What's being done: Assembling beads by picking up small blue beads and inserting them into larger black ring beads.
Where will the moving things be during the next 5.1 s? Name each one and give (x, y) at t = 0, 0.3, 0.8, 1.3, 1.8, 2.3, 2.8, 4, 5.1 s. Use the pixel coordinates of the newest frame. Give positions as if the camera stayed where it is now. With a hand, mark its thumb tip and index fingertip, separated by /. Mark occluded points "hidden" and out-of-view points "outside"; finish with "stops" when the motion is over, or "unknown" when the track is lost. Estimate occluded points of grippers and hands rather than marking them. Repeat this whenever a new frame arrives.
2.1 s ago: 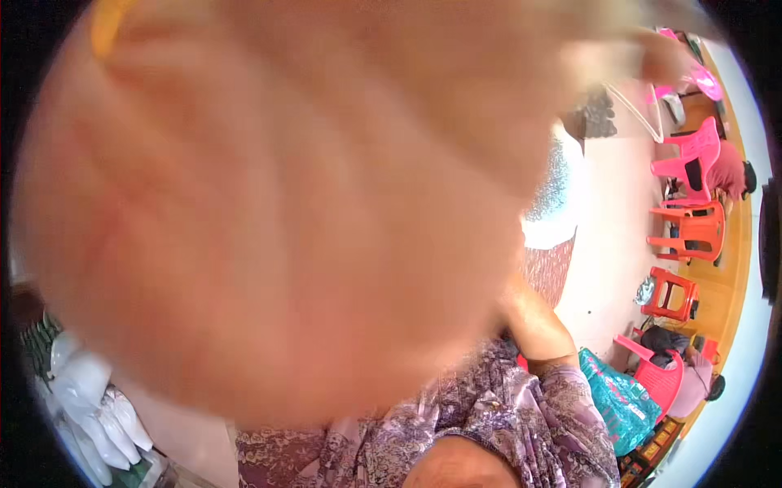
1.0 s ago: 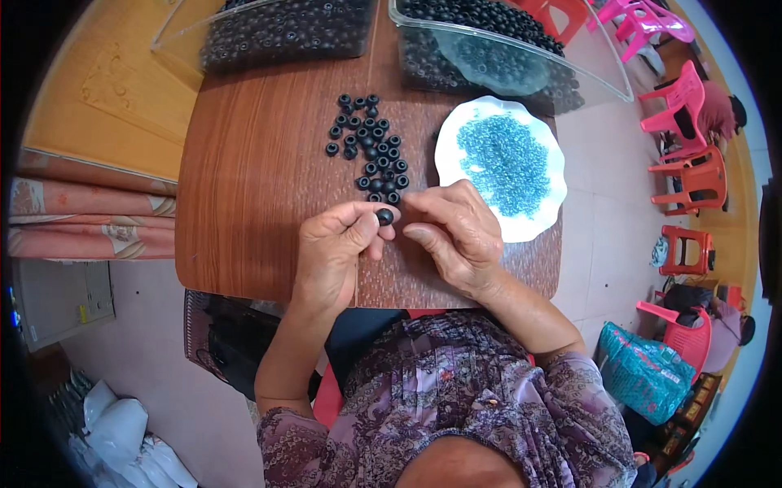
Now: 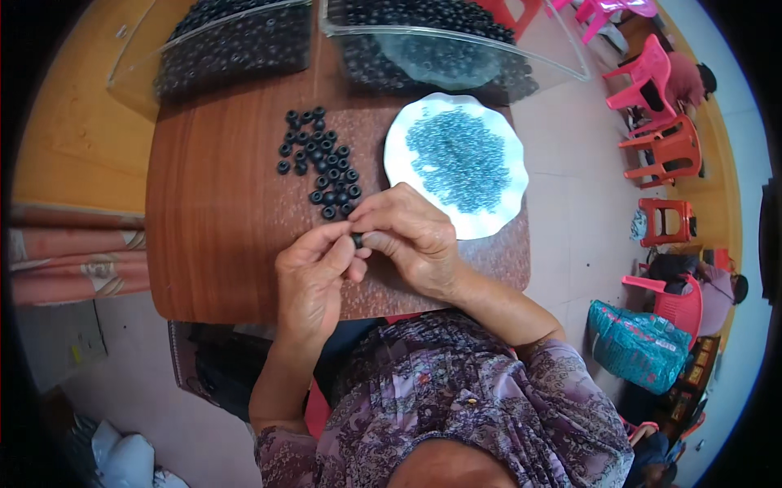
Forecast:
black ring bead: (357, 240) (354, 244) (361, 252) (362, 254) (362, 255) (363, 254) (374, 248) hidden (375, 254)
small blue bead: hidden hidden hidden hidden hidden (444, 187) (412, 229) hidden hidden
left hand: (346, 235)/(357, 225) (345, 242)/(357, 235) (352, 252)/(363, 244) (353, 255)/(362, 245) (354, 257)/(364, 247) (356, 256)/(364, 245) (360, 249)/(373, 236) (351, 252)/(362, 238) (372, 254)/(378, 246)
right hand: (367, 238)/(363, 226) (395, 221)/(394, 212) (452, 175)/(439, 167) (457, 188)/(449, 181) (452, 194)/(443, 184) (453, 193)/(448, 186) (417, 232)/(415, 221) (383, 269)/(357, 239) (475, 167)/(463, 151)

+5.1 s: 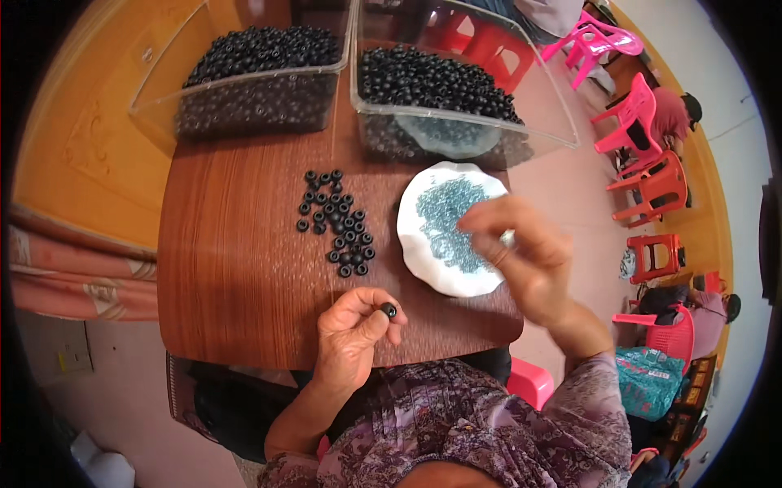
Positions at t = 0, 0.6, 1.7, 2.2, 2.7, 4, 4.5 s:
black ring bead: (389, 311) (406, 328) (408, 332) (408, 330) (412, 331) (405, 311) (400, 297)
small black insert bead: hidden hidden hidden hidden hidden (474, 73) (439, 278)
left hand: (386, 312)/(390, 304) (402, 328)/(409, 323) (407, 331)/(417, 327) (408, 329)/(417, 327) (410, 330)/(419, 327) (398, 309)/(406, 305) (394, 299)/(403, 291)
right hand: (480, 240)/(471, 227) (454, 92)/(443, 86) (416, 99)/(406, 90) (440, 84)/(426, 76) (387, 106)/(386, 101) (480, 63)/(477, 70) (447, 278)/(440, 264)

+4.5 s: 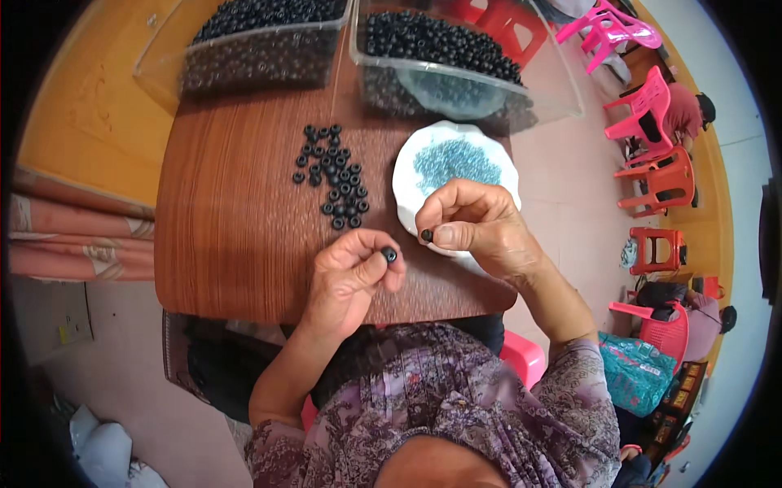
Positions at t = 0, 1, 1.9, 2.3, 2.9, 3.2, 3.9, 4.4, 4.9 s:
black ring bead: (389, 254) (392, 272) (385, 272) (388, 273) (385, 276) (390, 283) (383, 281) (378, 269) hidden
small black insert bead: (426, 234) (403, 272) (395, 276) (395, 274) hidden hidden hidden hidden hidden
left hand: (381, 256)/(392, 248) (387, 274)/(393, 263) (384, 275)/(389, 264) (383, 274)/(389, 265) (372, 276)/(382, 266) (371, 284)/(379, 279) (360, 284)/(373, 283) (356, 269)/(371, 272) (266, 148)/(266, 140)
right hand: (434, 235)/(428, 221) (409, 268)/(407, 263) (403, 277)/(405, 269) (403, 276)/(407, 265) (394, 287)/(396, 263) (394, 289)/(399, 266) (389, 293)/(393, 274) (378, 283)/(389, 260) (382, 266)/(385, 245)

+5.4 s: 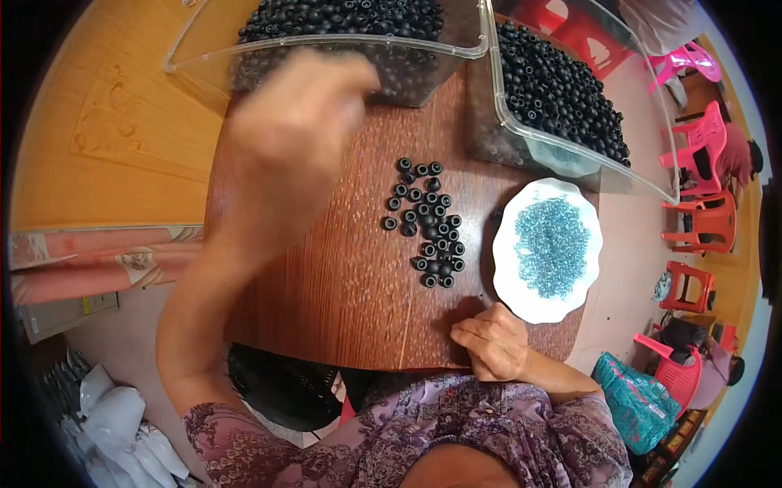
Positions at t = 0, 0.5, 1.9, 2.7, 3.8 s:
black ring bead: (389, 223) (386, 227) hidden (466, 321) (464, 319)
left hand: (342, 102)/(350, 80) (386, 235)/(388, 220) (472, 335)/(480, 324) (468, 328)/(467, 315) (465, 326)/(467, 314)
right hand: (471, 334)/(463, 329) (464, 331)/(458, 330) (487, 344)/(491, 331) (534, 255)/(530, 246) (534, 262)/(531, 255)

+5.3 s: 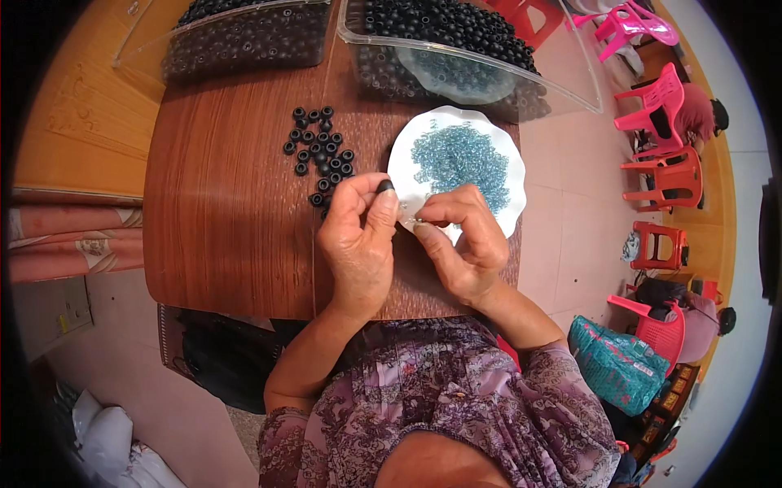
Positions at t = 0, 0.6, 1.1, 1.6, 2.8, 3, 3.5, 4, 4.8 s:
black ring bead: (385, 187) (320, 211) (320, 214) (344, 218) (299, 234) (302, 241) (326, 246) (351, 258) (350, 266)
small blue bead: (408, 220) (335, 223) (334, 226) (356, 232) (302, 234) (304, 242) (328, 246) (353, 258) hidden
left hand: (388, 190)/(383, 179) (323, 216)/(321, 203) (321, 217)/(320, 206) (341, 220)/(343, 205) (291, 242)/(300, 222) (291, 247)/(298, 226) (315, 249)/(327, 236) (342, 262)/(351, 251) (345, 263)/(359, 249)
right hand: (425, 220)/(432, 212) (414, 210)/(412, 203) (390, 201)/(379, 188) (364, 237)/(363, 223) (418, 224)/(407, 203) (401, 245)/(382, 221) (403, 239)/(387, 222) (502, 119)/(499, 101) (440, 35)/(430, 35)

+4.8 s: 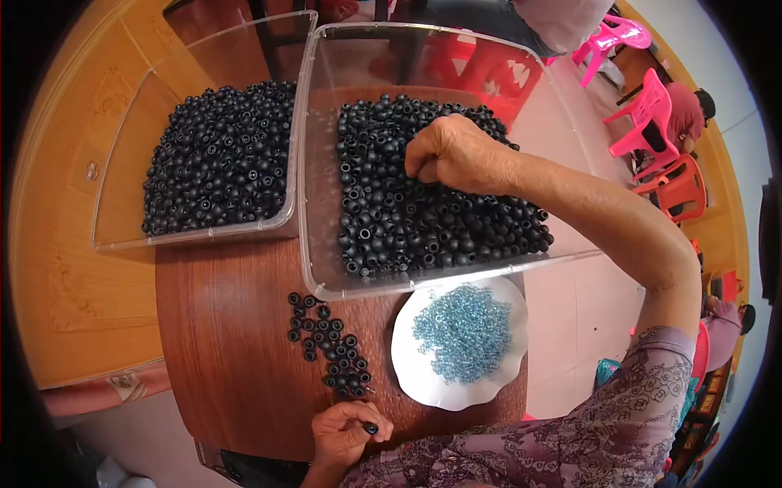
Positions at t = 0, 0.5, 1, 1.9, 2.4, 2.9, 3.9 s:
black ring bead: (370, 428) (372, 429) (373, 424) (372, 414) (380, 416) (384, 417) (386, 414)
left hand: (365, 426)/(376, 412) (366, 432)/(377, 420) (369, 426)/(378, 415) (362, 419)/(371, 404) (370, 421)/(378, 406) (379, 422)/(382, 406) (387, 414)/(386, 403)
right hand: (427, 173)/(415, 174) (383, 190)/(377, 187) (386, 172)/(379, 166) (399, 428)/(392, 418) (400, 425)/(395, 418) (398, 427)/(399, 424) (406, 414)/(397, 415)

